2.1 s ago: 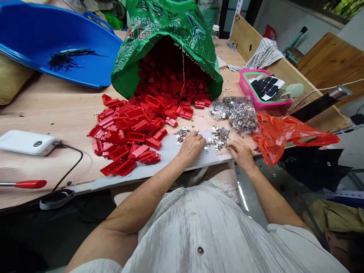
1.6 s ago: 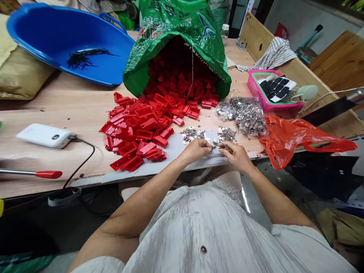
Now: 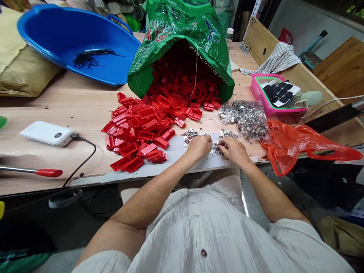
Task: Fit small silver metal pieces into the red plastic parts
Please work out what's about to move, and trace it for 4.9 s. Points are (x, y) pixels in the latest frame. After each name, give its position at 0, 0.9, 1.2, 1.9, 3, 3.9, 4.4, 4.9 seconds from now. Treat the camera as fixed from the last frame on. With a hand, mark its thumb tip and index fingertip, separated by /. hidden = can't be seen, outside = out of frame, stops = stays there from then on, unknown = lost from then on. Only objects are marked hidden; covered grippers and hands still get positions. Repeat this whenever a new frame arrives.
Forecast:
heap of small silver metal pieces: (226, 136) hidden hidden (222, 146) (228, 142) (223, 142) stops
left hand: (210, 144)/(211, 143) (215, 138)/(213, 138) (213, 135)/(211, 135) (209, 147)/(210, 148) (222, 143)/(222, 145) (212, 132)/(212, 135) (216, 144)/(217, 144) (217, 143)/(218, 145)
right hand: (220, 146)/(219, 146) (218, 139)/(218, 139) (217, 138)/(217, 139) (220, 137)/(220, 137) (233, 147)/(227, 144) (226, 142)/(222, 137) (225, 141)/(222, 138) (227, 141)/(225, 140)

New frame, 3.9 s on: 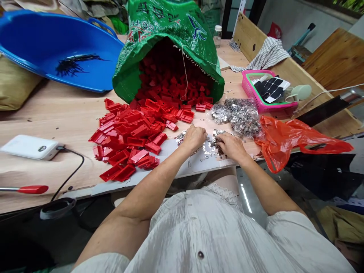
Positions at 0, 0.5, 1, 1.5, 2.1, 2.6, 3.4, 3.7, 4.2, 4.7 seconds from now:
small yellow-handled screwdriver: hidden hidden hidden hidden hidden (228, 137) (227, 133) (227, 132) (219, 134) (219, 131)
left hand: (205, 134)/(205, 136) (210, 145)/(211, 145) (211, 144)/(212, 146) (209, 143)/(211, 144) (214, 142)/(217, 143) (214, 141)/(217, 141) (216, 137)/(214, 137) (214, 135)/(211, 138) (206, 136)/(203, 137) (205, 137)/(203, 140)
right hand: (219, 143)/(216, 138) (219, 142)/(216, 138) (221, 142)/(219, 140) (222, 140)/(219, 140) (223, 142)/(220, 141) (221, 141)/(218, 137) (217, 135)/(216, 137) (217, 135)/(218, 135) (216, 135)/(213, 136) (211, 133)/(208, 131)

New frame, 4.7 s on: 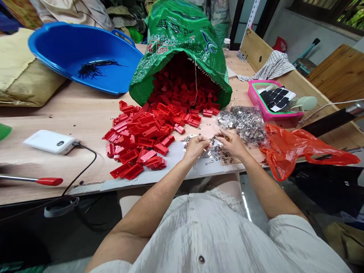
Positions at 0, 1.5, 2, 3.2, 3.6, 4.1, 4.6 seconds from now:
small yellow-handled screwdriver: (225, 136) hidden hidden (234, 153) (233, 154) (235, 153) (238, 151)
heap of small silver metal pieces: (221, 152) (221, 153) (220, 153) (227, 147) stops
left hand: (211, 141)/(209, 144) (205, 146)/(208, 147) (202, 141)/(205, 140) (222, 151)/(222, 152) (219, 150)/(220, 151) (215, 159)/(217, 161) (223, 153)/(226, 154)
right hand: (217, 138)/(215, 136) (217, 142)/(212, 140) (217, 142)/(214, 143) (231, 155)/(229, 154) (231, 156)/(228, 154) (230, 155)/(230, 157) (231, 152)/(231, 154)

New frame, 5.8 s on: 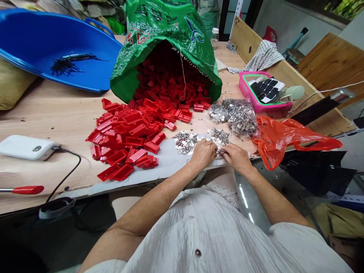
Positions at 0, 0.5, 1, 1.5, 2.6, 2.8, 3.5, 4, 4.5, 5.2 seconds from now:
small yellow-handled screwdriver: hidden hidden hidden hidden (240, 145) (241, 145) (238, 147) (235, 147) (234, 146) (215, 157)
heap of small silver metal pieces: (219, 138) (215, 143) (213, 144) (218, 143) (223, 140) (224, 140) (221, 141) stops
left hand: (214, 152)/(215, 152) (208, 135)/(213, 134) (207, 134)/(210, 135) (208, 134)/(211, 135) (222, 145)/(224, 147) (222, 144)/(224, 145) (208, 159)/(211, 161) (208, 158)/(209, 162) (206, 156)/(207, 160) (172, 173)/(174, 171)
right hand: (224, 153)/(222, 152) (220, 141)/(217, 138) (217, 139)/(216, 140) (231, 133)/(228, 133) (237, 146)/(234, 141) (238, 146)/(234, 142) (235, 149)/(232, 148) (233, 148)/(230, 147) (230, 148)/(229, 147) (211, 160)/(210, 159)

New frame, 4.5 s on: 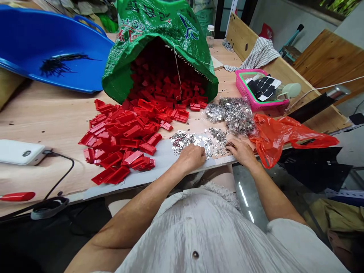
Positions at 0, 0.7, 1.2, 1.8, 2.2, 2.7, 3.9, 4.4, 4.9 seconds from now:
red plastic part: hidden hidden hidden (138, 177) (152, 181) (154, 184) (167, 187) (166, 189) (167, 190)
small yellow-handled screwdriver: (231, 146) (213, 157) (203, 157) (192, 154) (199, 148) (208, 141) (191, 164) (184, 176) (187, 174)
heap of small silver metal pieces: (217, 141) (217, 141) (217, 141) (217, 141) (217, 141) (208, 149) (212, 145) stops
small silver metal piece: hidden hidden hidden hidden hidden hidden (176, 173) (170, 179) (171, 179)
left hand: (204, 157)/(204, 160) (169, 175)/(171, 173) (142, 173)/(140, 158) (135, 179)/(135, 163) (146, 180)/(154, 169) (148, 183)/(154, 170) (161, 180)/(172, 178) (160, 181)/(168, 181) (161, 182)/(169, 181)
right hand: (228, 147)/(226, 146) (209, 160)/(208, 160) (197, 160)/(196, 158) (189, 155)/(187, 155) (184, 156)/(183, 156) (203, 144)/(202, 144) (177, 173)/(179, 172) (174, 179)/(168, 181) (176, 180)/(173, 182)

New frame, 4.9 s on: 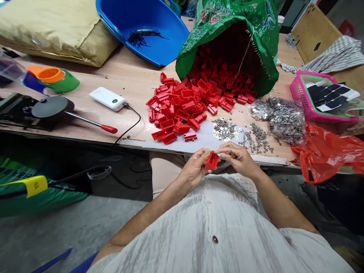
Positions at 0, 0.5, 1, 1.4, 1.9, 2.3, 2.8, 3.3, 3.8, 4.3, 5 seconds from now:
red plastic part: (212, 161) (214, 159) (214, 160) (214, 163) (201, 149) (201, 148) (206, 149) (208, 151) (210, 151) (207, 148) (208, 149)
small yellow-handled screwdriver: (231, 154) (229, 150) (229, 154) (228, 155) (226, 140) (224, 139) (226, 149) (226, 154) (229, 151) (221, 151) (217, 153)
small silver metal piece: hidden hidden hidden hidden hidden (220, 140) (213, 148) (213, 153) hidden hidden hidden
left hand: (212, 151)/(213, 154) (214, 154)/(217, 152) (217, 166)/(219, 157) (217, 168)/(218, 159) (201, 154)/(199, 140) (202, 152)/(200, 139) (206, 150)/(204, 136) (208, 151)/(209, 138) (212, 154)/(212, 141) (211, 154)/(214, 144) (212, 154)/(215, 146)
right hand: (221, 155)/(216, 157) (219, 155)/(224, 154) (217, 158)/(224, 156) (219, 164)/(221, 158) (224, 140)/(221, 140) (222, 140)/(221, 141) (218, 150)/(215, 150) (218, 153)/(213, 155) (217, 157)/(215, 147) (221, 153)/(214, 151) (219, 154)/(214, 154)

